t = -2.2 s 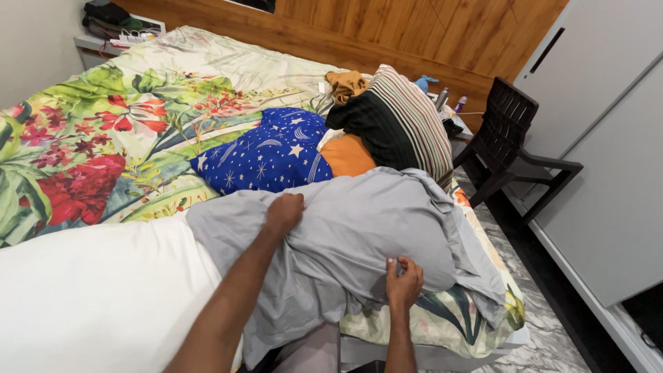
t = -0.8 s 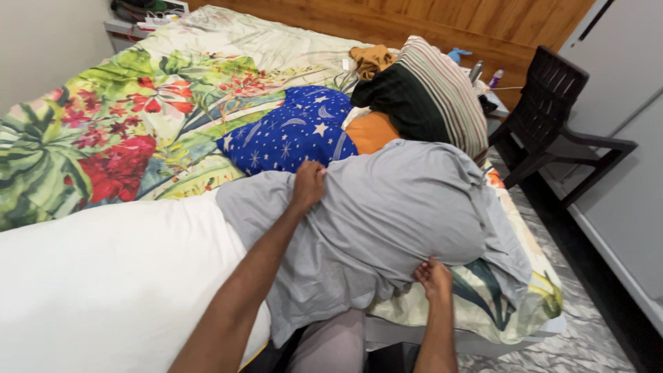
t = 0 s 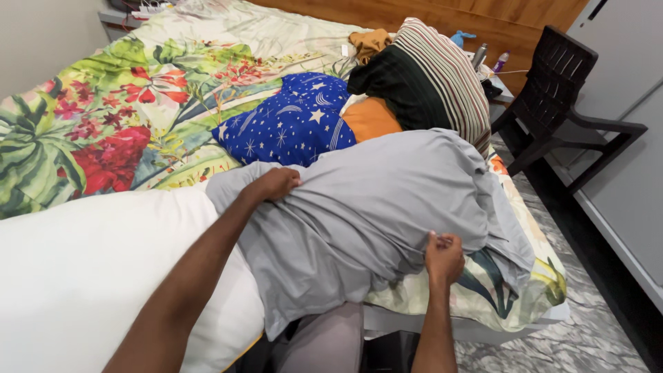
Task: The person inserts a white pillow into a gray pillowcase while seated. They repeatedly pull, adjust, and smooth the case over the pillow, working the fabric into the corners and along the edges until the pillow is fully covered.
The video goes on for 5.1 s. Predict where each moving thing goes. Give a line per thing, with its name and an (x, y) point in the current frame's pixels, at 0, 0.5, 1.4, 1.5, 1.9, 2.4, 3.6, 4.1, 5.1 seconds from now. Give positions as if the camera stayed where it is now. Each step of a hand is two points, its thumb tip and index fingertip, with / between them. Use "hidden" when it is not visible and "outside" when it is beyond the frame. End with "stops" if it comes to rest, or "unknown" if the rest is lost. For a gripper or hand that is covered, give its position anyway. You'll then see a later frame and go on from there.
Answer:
gray pillowcase: (357, 212) (353, 211) (354, 221) (350, 217) (342, 210) (346, 210) (339, 199) (334, 205) (337, 213)
white pillow: (114, 280) (114, 276) (108, 284) (112, 278) (129, 272) (136, 272) (133, 273) (138, 275) (141, 274)
left hand: (300, 181)/(297, 182) (332, 172)/(326, 156) (310, 182)/(307, 183) (298, 188)/(294, 188) (289, 183)/(284, 184) (333, 164)/(332, 164) (301, 161)/(287, 165) (301, 161)/(291, 171) (328, 180)/(323, 186)
right hand: (428, 235)/(434, 238) (385, 211)/(388, 211) (416, 220)/(429, 223) (433, 228)/(454, 236) (400, 236)/(395, 240) (428, 235)/(435, 233) (392, 239)/(392, 234) (367, 246)/(365, 236) (353, 170)/(362, 170)

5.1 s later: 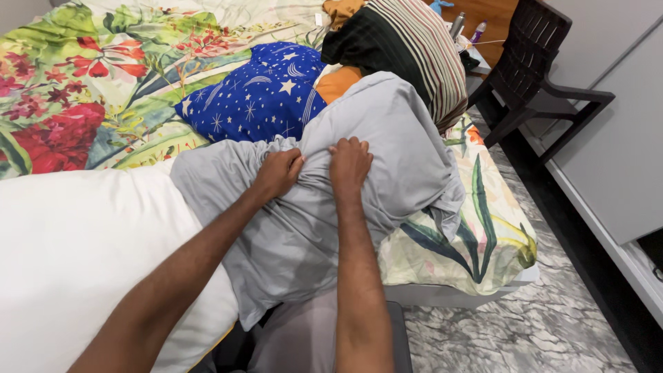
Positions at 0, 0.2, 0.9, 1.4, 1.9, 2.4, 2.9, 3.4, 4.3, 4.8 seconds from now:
gray pillowcase: (314, 192) (312, 197) (323, 185) (317, 185) (309, 179) (319, 196) (316, 184) (310, 178) (316, 173) (316, 180)
white pillow: (104, 264) (101, 265) (102, 263) (106, 259) (105, 264) (108, 264) (111, 262) (108, 265) (116, 261) (116, 268)
left hand: (304, 157)/(298, 164) (303, 150)/(300, 160) (247, 152)/(233, 151) (252, 157)/(246, 143) (345, 186)/(346, 184) (319, 172)/(309, 178) (311, 188)/(291, 180) (350, 210)/(351, 212) (317, 206)/(316, 200) (326, 222)/(325, 207)
right hand: (329, 147)/(339, 146) (317, 146)/(315, 133) (273, 165)/(273, 168) (381, 181)/(390, 176) (396, 210)/(400, 205) (356, 225)/(353, 226) (395, 210)/(401, 210) (405, 206)/(396, 212) (397, 192)/(394, 196) (465, 214)/(462, 217)

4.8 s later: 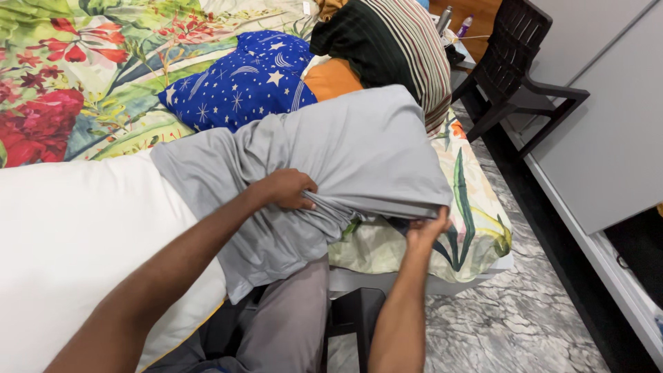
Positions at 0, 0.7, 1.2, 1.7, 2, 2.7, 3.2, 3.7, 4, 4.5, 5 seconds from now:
gray pillowcase: (302, 168) (306, 176) (306, 183) (309, 175) (313, 185) (312, 189) (309, 183) (313, 186) (311, 181) stops
white pillow: (98, 254) (96, 256) (91, 258) (101, 252) (109, 253) (118, 247) (111, 248) (116, 247) (113, 243) (113, 245) (107, 250)
left hand: (312, 209)/(312, 194) (317, 206)/(315, 195) (340, 228)/(351, 204) (327, 217)/(318, 206) (307, 189)/(305, 183) (300, 146)/(284, 144) (262, 150)/(252, 148) (280, 147)/(274, 150) (271, 156)/(263, 161) (286, 147)/(279, 148) (258, 155)/(249, 160)
right hand: (446, 204)/(444, 207) (469, 223)/(459, 225) (400, 203)/(413, 211) (367, 218)/(364, 215) (387, 186)/(399, 185) (347, 183)/(355, 182) (321, 198)/(323, 198) (343, 178)/(355, 168) (339, 175)/(340, 173) (351, 170)/(348, 168) (376, 178)/(410, 175)

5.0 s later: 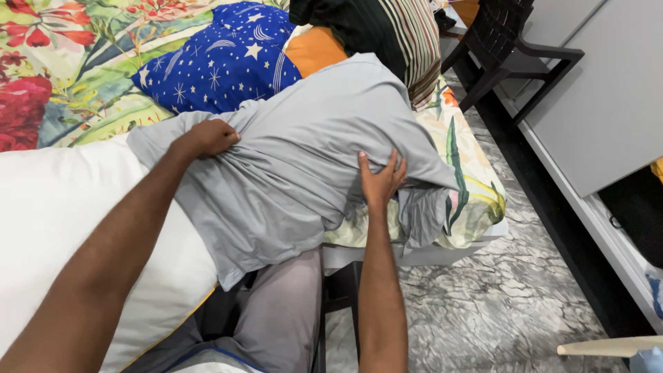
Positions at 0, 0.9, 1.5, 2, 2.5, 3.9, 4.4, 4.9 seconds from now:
gray pillowcase: (292, 161) (291, 160) (283, 156) (282, 159) (288, 160) (271, 183) (268, 179) (268, 178)
white pillow: (88, 243) (101, 266) (97, 269) (97, 274) (99, 269) (90, 274) (98, 272) (99, 276)
left hand: (239, 138)/(231, 144) (155, 184)/(180, 161) (106, 134)/(117, 126) (113, 161)/(121, 146) (150, 161)/(160, 146) (124, 166)/(124, 154) (200, 158)/(196, 155) (170, 164)/(158, 168)
right hand: (362, 155)/(396, 150) (198, 245)/(214, 207) (191, 235)/(192, 222) (202, 254)/(214, 229) (206, 268)/(206, 262) (195, 234)/(212, 224) (182, 209)/(189, 216) (187, 220)/(192, 213)

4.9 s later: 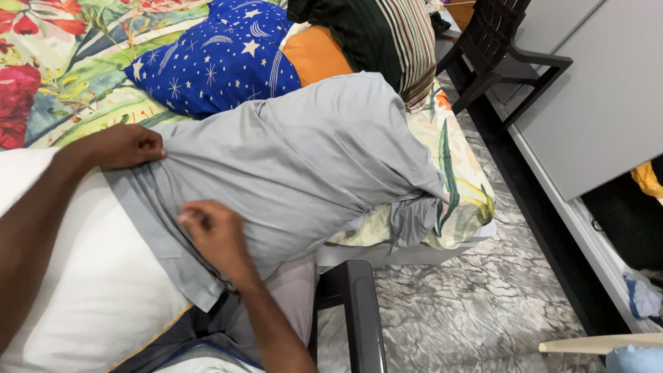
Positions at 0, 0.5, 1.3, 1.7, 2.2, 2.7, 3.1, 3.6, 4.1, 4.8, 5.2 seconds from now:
gray pillowcase: (264, 174) (269, 176) (282, 75) (304, 142) (306, 135) (310, 126) (307, 135) (295, 140) (285, 139) (284, 139) (290, 143)
white pillow: (88, 269) (82, 272) (142, 236) (137, 227) (134, 224) (132, 221) (132, 231) (122, 238) (112, 234) (113, 236) (106, 235)
left hand: (164, 156)/(151, 160) (144, 162)/(107, 128) (82, 62)/(88, 50) (173, 119)/(174, 110) (141, 150)/(106, 134) (158, 123)/(154, 133) (149, 148)/(144, 135) (125, 137)/(122, 130) (129, 128)/(127, 123) (137, 131)/(104, 89) (155, 135)/(141, 130)
right hand: (184, 214)/(189, 208) (347, 205)/(333, 201) (387, 127)/(385, 133) (356, 139)/(380, 149) (216, 167)/(217, 162) (183, 126)/(203, 107) (150, 121)/(151, 118) (140, 166)/(139, 155) (160, 189)/(165, 198) (243, 243)/(242, 231) (216, 258)/(225, 257)

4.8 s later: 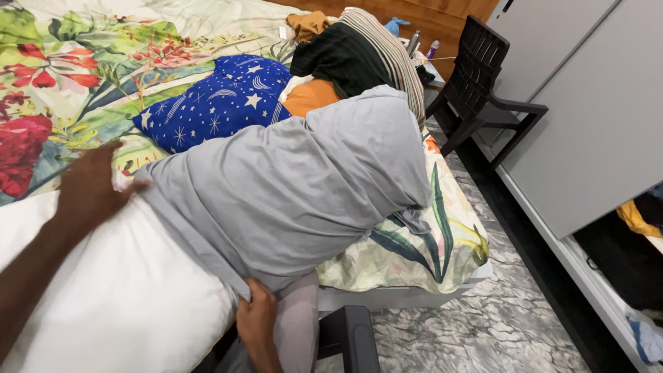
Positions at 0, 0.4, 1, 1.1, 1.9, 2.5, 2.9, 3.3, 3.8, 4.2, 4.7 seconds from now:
gray pillowcase: (285, 186) (290, 190) (279, 199) (279, 197) (286, 196) (287, 196) (285, 203) (288, 199) (284, 200) (286, 197) (278, 203)
white pillow: (114, 290) (106, 289) (99, 299) (94, 301) (89, 292) (90, 292) (87, 299) (99, 301) (94, 305) (91, 307) (89, 320)
left hand: (145, 184)/(116, 147) (161, 186)/(147, 181) (137, 183)/(123, 190) (159, 186)/(144, 172) (243, 219)/(237, 219) (271, 237)/(270, 231) (252, 241)/(244, 222) (226, 231)/(230, 204) (228, 206)/(214, 205) (175, 226)/(176, 202) (141, 206)/(123, 216)
right hand: (245, 293)/(244, 279) (218, 309)/(227, 308) (224, 340)/(228, 340) (257, 278)/(261, 271) (265, 260)/(268, 261) (304, 261)/(304, 262) (278, 271)/(283, 270) (250, 246)/(260, 238) (243, 256)/(256, 247) (195, 259)/(200, 260) (183, 286)/(196, 278)

